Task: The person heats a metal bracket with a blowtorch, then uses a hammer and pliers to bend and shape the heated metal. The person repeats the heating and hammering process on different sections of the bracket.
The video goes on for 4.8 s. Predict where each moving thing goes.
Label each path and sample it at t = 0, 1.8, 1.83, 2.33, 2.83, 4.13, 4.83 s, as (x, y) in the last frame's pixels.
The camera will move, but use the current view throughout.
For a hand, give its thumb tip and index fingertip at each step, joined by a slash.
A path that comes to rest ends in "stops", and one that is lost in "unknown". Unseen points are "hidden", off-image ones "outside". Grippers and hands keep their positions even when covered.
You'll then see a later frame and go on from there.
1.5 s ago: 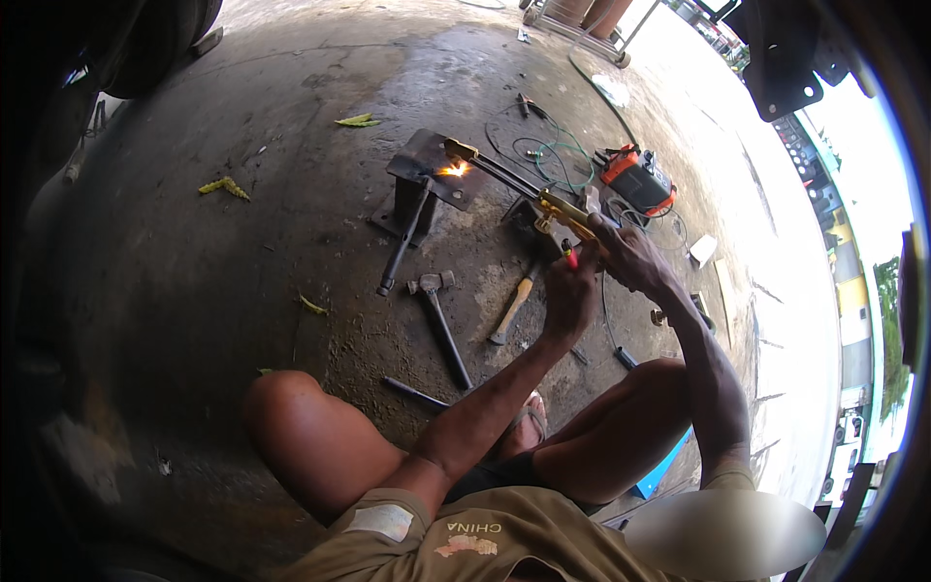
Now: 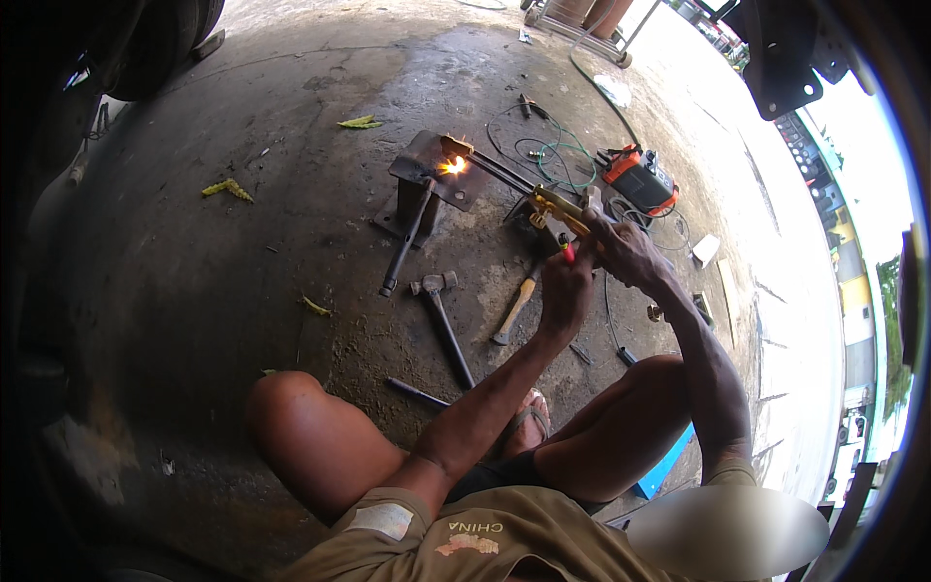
right hand: (588, 211)/(590, 253) (593, 214)/(594, 258) (593, 213)/(594, 257) (595, 210)/(604, 262) (597, 212)/(604, 263) (598, 212)/(608, 265) (592, 204)/(594, 251)

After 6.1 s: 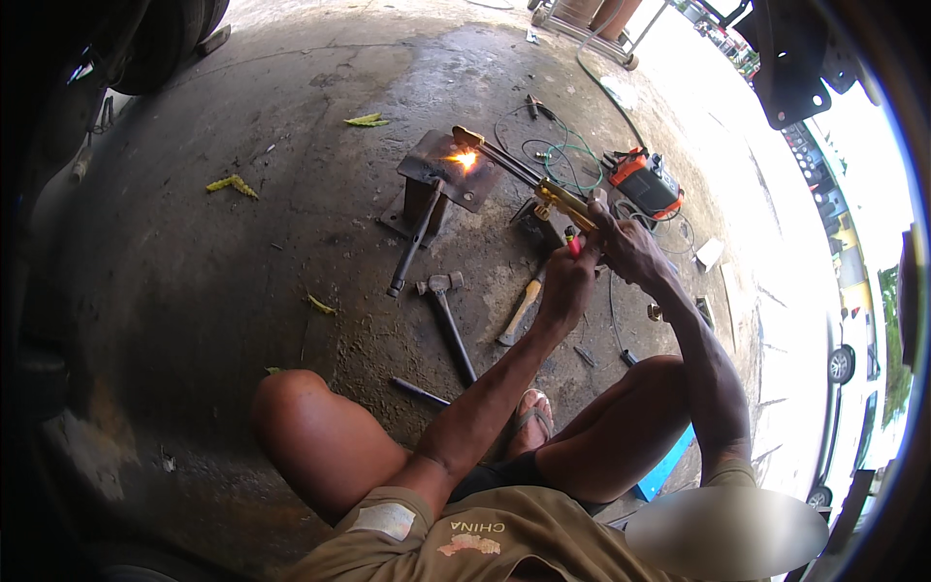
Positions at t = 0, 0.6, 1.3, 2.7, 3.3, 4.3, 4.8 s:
left hand: (594, 229)/(611, 242) (592, 227)/(611, 239) (594, 228)/(611, 243) (595, 229)/(611, 244) (594, 229)/(603, 259) (591, 225)/(608, 245) (591, 229)/(602, 247)

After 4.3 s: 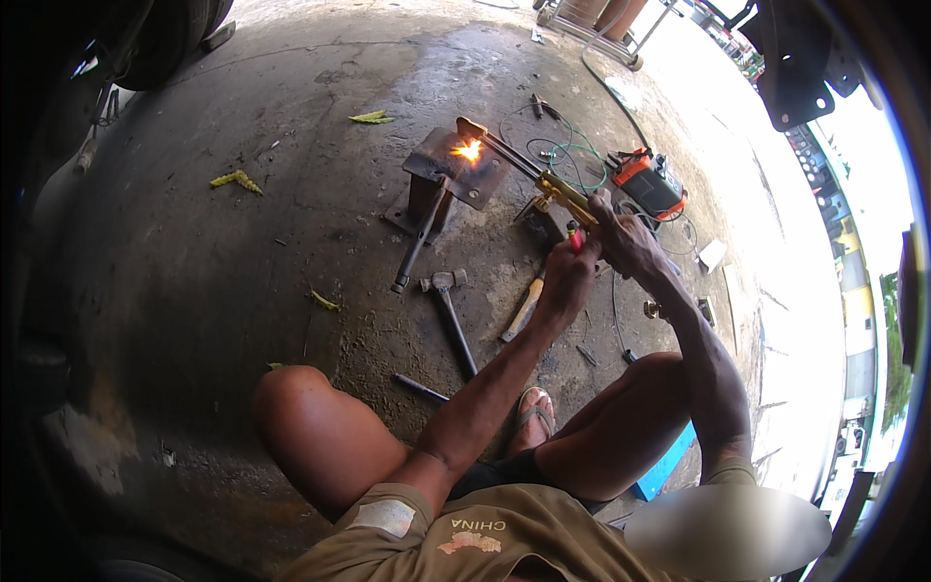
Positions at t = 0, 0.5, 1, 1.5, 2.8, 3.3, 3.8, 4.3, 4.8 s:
left hand: (594, 224)/(610, 243) (594, 228)/(605, 246) (589, 218)/(606, 228) (586, 219)/(603, 228) (586, 221)/(601, 226) (586, 217)/(604, 223) (591, 225)/(605, 236) (597, 230)/(615, 249) (600, 233)/(611, 251)

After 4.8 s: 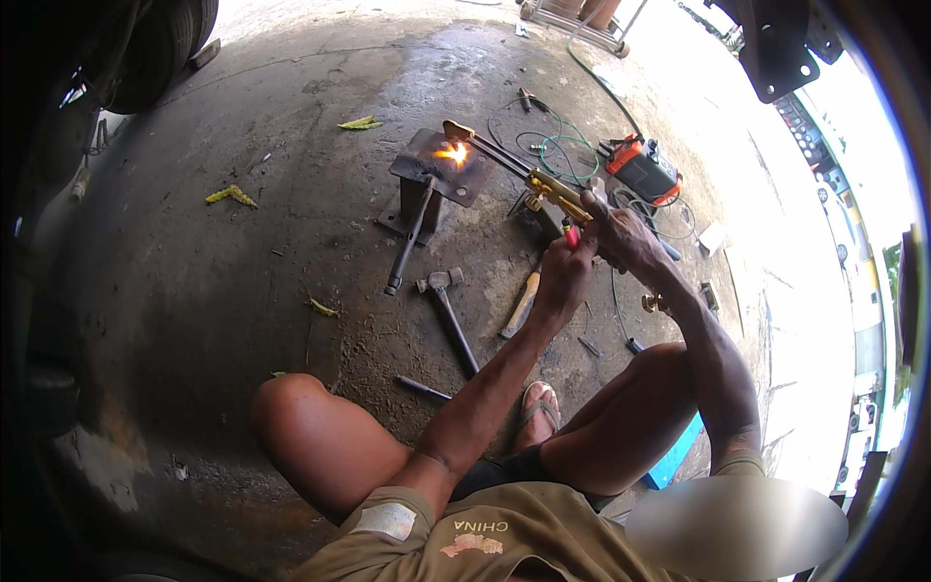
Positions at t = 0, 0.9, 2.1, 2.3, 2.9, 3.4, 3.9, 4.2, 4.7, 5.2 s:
red lighter: (572, 236) (577, 239) (583, 246) (584, 247) (587, 250) (585, 246) (589, 247) (588, 244) (575, 237) (577, 238)
left hand: (591, 222)/(605, 240) (595, 225)/(604, 258) (605, 232)/(610, 262) (606, 232)/(609, 264) (607, 234)/(606, 270) (607, 230)/(609, 265) (609, 233)/(611, 267) (608, 231)/(615, 259) (593, 224)/(600, 261) (596, 226)/(606, 256)
right hand: (588, 194)/(594, 244) (591, 200)/(601, 253) (597, 206)/(605, 261) (599, 208)/(605, 263) (599, 209)/(611, 264) (601, 207)/(609, 262) (602, 206)/(613, 257) (601, 206)/(612, 253) (592, 199)/(603, 251) (592, 199)/(603, 254)

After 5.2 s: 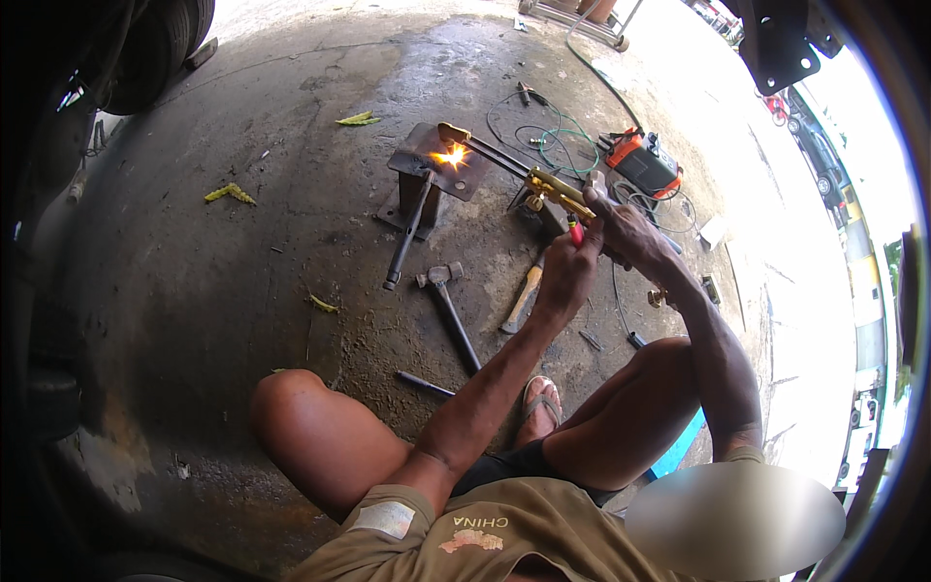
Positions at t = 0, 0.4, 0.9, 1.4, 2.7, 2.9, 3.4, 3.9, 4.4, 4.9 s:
brass gas cutting torch: (540, 182) (547, 186) (544, 182) (551, 179) (534, 171) (529, 164) stops
red lighter: (576, 231) (585, 238) (576, 232) (583, 233) (562, 222) stops
left hand: (595, 218)/(606, 249) (604, 222)/(606, 257) (595, 218)/(605, 251) (600, 216)/(608, 251) (582, 209)/(598, 223) (576, 198)/(594, 210) (574, 196)/(594, 208) (572, 196)/(592, 208) (577, 200)/(596, 213) (580, 201)/(600, 217)
right hand: (591, 191)/(602, 247) (598, 197)/(610, 252) (594, 192)/(601, 246) (598, 191)/(603, 244) (580, 181)/(590, 233) (574, 171)/(585, 228) (572, 169)/(583, 225) (569, 168)/(581, 226) (572, 173)/(584, 229) (575, 174)/(585, 229)

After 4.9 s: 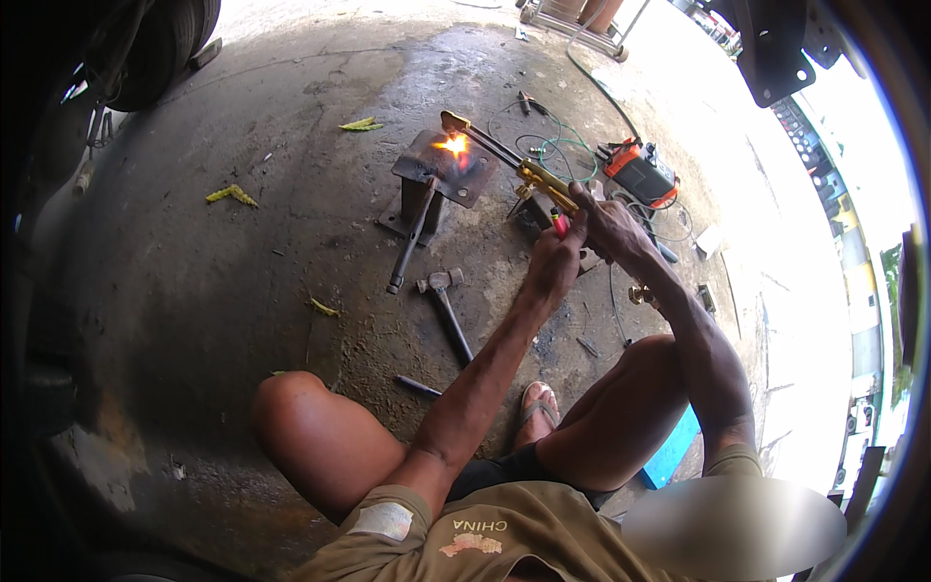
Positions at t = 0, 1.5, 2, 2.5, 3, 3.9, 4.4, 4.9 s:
brass gas cutting torch: (531, 173) (541, 189) (548, 196) (549, 198) (550, 198) (550, 197) (552, 192) (559, 191)
red lighter: (560, 224) (576, 241) (585, 248) (587, 249) (588, 249) (587, 248) stops
left hand: (579, 209)/(599, 225) (595, 228)/(604, 256) (605, 235)/(609, 266) (609, 236)/(610, 268) (609, 236)/(608, 270) (608, 233)/(611, 264) stops
right hand: (576, 183)/(584, 237) (592, 203)/(601, 254) (599, 209)/(605, 260) (601, 211)/(608, 263) (602, 213)/(608, 264) (601, 209)/(608, 261) (599, 206)/(604, 255) (606, 202)/(606, 250)

